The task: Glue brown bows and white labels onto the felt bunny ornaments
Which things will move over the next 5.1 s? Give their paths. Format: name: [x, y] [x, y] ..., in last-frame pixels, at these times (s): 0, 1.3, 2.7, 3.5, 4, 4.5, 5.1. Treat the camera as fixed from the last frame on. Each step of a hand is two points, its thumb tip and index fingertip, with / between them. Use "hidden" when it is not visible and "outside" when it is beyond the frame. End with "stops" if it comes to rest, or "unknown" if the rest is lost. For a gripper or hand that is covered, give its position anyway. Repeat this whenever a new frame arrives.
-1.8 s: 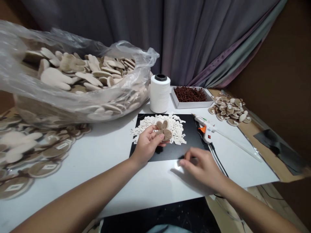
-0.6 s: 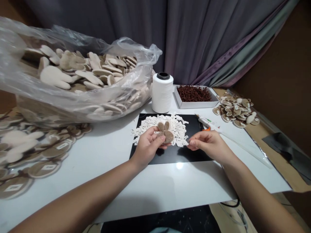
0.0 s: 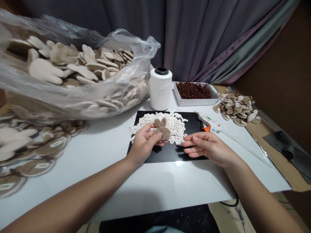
right hand: [191, 138]/[185, 140] [193, 146]/[189, 136] [196, 140]/[196, 140] [193, 147]/[190, 142] [225, 216]/[209, 212] [205, 193]/[212, 195] [178, 141]/[176, 145]

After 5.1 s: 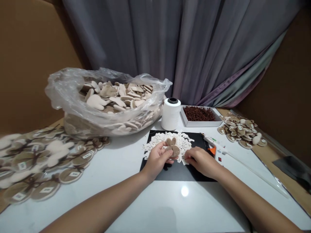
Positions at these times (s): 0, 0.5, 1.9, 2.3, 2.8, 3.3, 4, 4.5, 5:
brown felt bunny ornament: [173, 150] [174, 149] [178, 150] [178, 151] [179, 150] [181, 152] [180, 152] [177, 149] [177, 150]
left hand: [175, 149]/[174, 145] [176, 150]/[173, 146] [180, 152]/[178, 148] [182, 154]/[179, 149] [182, 154]/[179, 149] [182, 157]/[174, 150] [182, 153]/[174, 147] [178, 149]/[171, 143] [177, 151]/[172, 142]
right hand: [188, 158]/[186, 162] [187, 158]/[183, 159] [183, 153]/[186, 155] [183, 153]/[189, 156] [182, 154]/[182, 155] [182, 154]/[185, 158] [192, 145]/[190, 147] unknown

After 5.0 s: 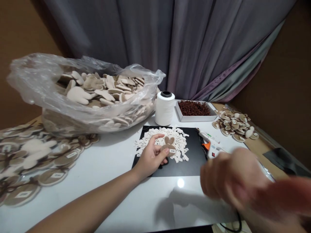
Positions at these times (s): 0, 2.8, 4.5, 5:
brown felt bunny ornament: [170, 147] [163, 157] stops
small white label: [173, 151] [165, 160] stops
right hand: [237, 161]/[209, 168] [195, 132]/[199, 151] [167, 168]/[175, 159] [167, 170]/[175, 160]

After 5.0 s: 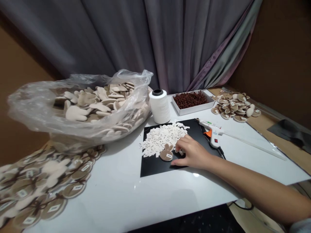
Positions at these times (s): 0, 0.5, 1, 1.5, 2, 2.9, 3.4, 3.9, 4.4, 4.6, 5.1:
brown felt bunny ornament: [167, 153] [166, 156] [166, 155] [165, 147] [166, 155] [168, 162] stops
brown ribbon bow: hidden hidden hidden [179, 113] [171, 135] [171, 155] [170, 158] [171, 157] [171, 158] stops
right hand: [172, 165]/[179, 154] [192, 112]/[191, 115] [177, 104]/[178, 102] [184, 110]/[185, 112] [180, 131]/[185, 134] [171, 154]/[174, 159] [170, 155]/[173, 162] [171, 154]/[174, 161] [172, 154]/[174, 161] [171, 158]/[172, 161] [170, 157]/[173, 160]

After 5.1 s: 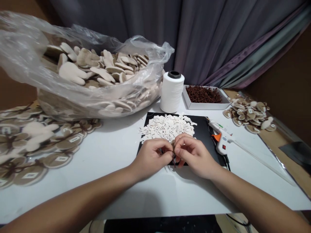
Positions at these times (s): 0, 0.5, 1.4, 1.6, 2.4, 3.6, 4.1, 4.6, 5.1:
brown ribbon bow: [174, 153] [176, 145] [175, 151] [175, 151] [175, 153] [175, 155] [176, 157] [176, 159] [176, 144]
left hand: [169, 154]/[173, 157] [175, 157]/[173, 148] [176, 154]/[176, 157] [174, 153]/[174, 157] [176, 159]/[171, 165] [175, 159]/[170, 163] [176, 161]/[171, 164] [175, 163]/[171, 168] [177, 149]/[177, 152]
right hand: [174, 150]/[177, 154] [181, 144]/[182, 148] [176, 149]/[179, 157] [176, 149]/[179, 157] [178, 152]/[174, 154] [176, 148]/[179, 156] [177, 155]/[179, 159] [179, 156]/[180, 162] [185, 140]/[183, 144]

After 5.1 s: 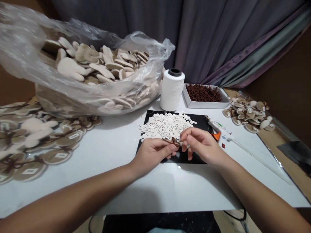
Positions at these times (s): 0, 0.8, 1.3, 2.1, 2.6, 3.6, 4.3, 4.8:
brown felt bunny ornament: hidden [168, 147] [168, 139] [171, 142] stops
brown ribbon bow: [176, 142] [183, 136] [189, 123] [178, 138] [176, 139] stops
left hand: [176, 147]/[176, 150] [172, 154]/[165, 147] [176, 147]/[166, 136] [178, 147]/[172, 139] [178, 150]/[173, 141] [178, 150]/[169, 144] stops
right hand: [185, 137]/[182, 142] [187, 138]/[190, 141] [193, 125]/[190, 123] [183, 140]/[180, 141] [182, 142]/[181, 144] [184, 144]/[176, 143] [183, 147]/[176, 148] [180, 141]/[186, 134]

